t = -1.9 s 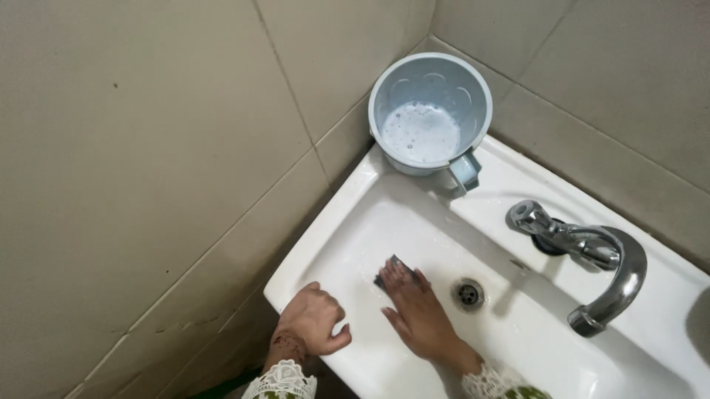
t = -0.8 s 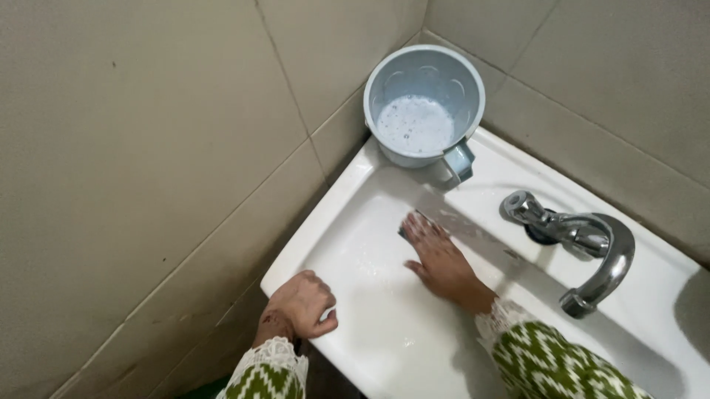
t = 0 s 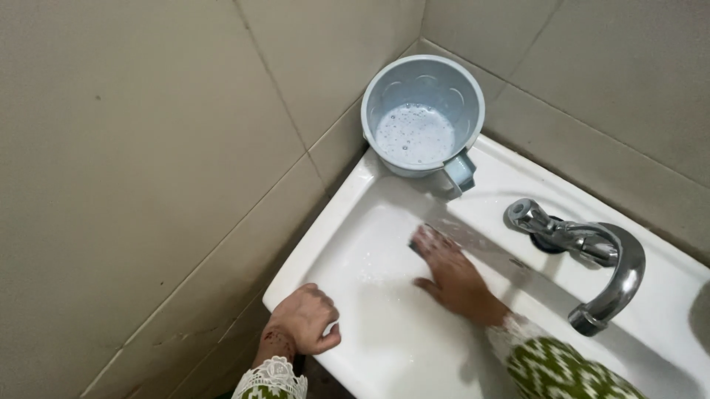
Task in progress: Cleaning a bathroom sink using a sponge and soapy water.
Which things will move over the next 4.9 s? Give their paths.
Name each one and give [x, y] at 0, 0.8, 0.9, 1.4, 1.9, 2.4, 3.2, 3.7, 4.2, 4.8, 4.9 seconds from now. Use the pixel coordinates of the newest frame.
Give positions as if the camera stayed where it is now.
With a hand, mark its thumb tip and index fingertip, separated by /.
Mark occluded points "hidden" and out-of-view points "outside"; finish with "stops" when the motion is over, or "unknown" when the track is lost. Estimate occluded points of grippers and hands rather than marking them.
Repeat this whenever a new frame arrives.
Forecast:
dark green scouring sponge: [423, 241] [509, 305] [522, 325] [508, 356] [487, 342] [471, 327] [460, 328] [455, 327] [447, 321] [443, 308] [448, 321]
right hand: [416, 282]/[422, 248] [493, 335]/[508, 294] [493, 352]/[522, 313] outside/[490, 354] [469, 379]/[480, 331] [448, 363]/[468, 315] [445, 358]/[457, 309] [444, 369]/[454, 315] [435, 356]/[446, 305] [436, 340]/[446, 298] [437, 353]/[451, 308]

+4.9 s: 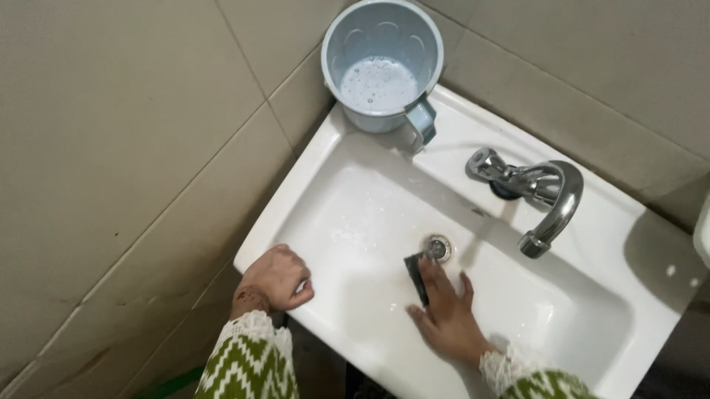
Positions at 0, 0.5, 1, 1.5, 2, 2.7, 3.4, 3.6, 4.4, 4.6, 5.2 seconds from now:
dark green scouring sponge: [422, 275] [415, 273] [417, 268] [415, 248] [415, 247] [413, 268] [433, 281] [455, 267] [445, 257] [459, 256] [431, 251]
right hand: [413, 305]/[424, 263] [405, 301]/[421, 260] [397, 286]/[422, 251] [390, 263]/[421, 238] [386, 267]/[421, 240] [388, 289]/[420, 256] [419, 313]/[440, 267] [429, 295]/[457, 254] [411, 309]/[439, 265] [429, 301]/[452, 255] [398, 300]/[426, 256]

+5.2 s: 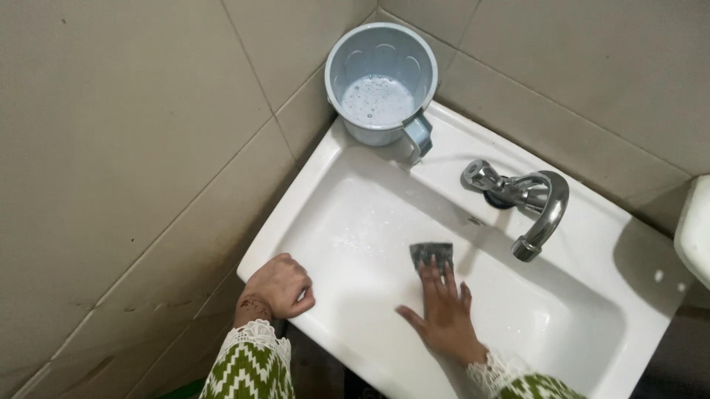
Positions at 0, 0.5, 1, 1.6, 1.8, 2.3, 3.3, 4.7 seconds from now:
dark green scouring sponge: [432, 258] [407, 268] [405, 275] [415, 247] [413, 274] [414, 248] [426, 273] [444, 265]
right hand: [400, 306]/[427, 263] [383, 304]/[406, 260] [386, 316]/[406, 268] [383, 285]/[412, 240] [387, 315]/[412, 264] [384, 285]/[410, 239] [402, 292]/[433, 261] [435, 262]/[438, 257]

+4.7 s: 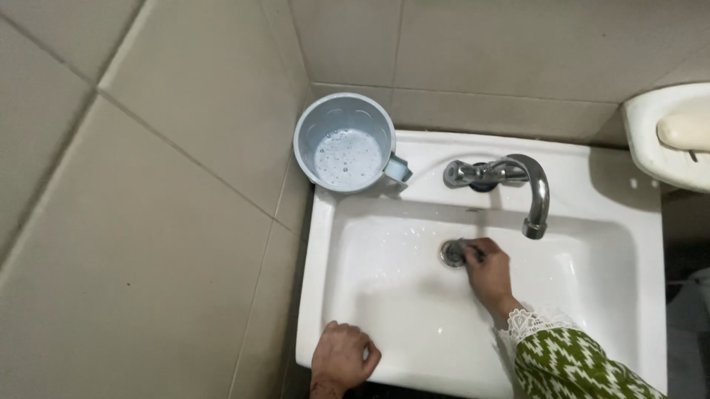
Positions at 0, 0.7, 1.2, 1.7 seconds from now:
dark green scouring sponge: [470, 252] [455, 253] [451, 250] [469, 270]
right hand: [462, 252]/[461, 246] [452, 245]/[453, 240] [451, 253]/[456, 244] [466, 270]/[469, 260]

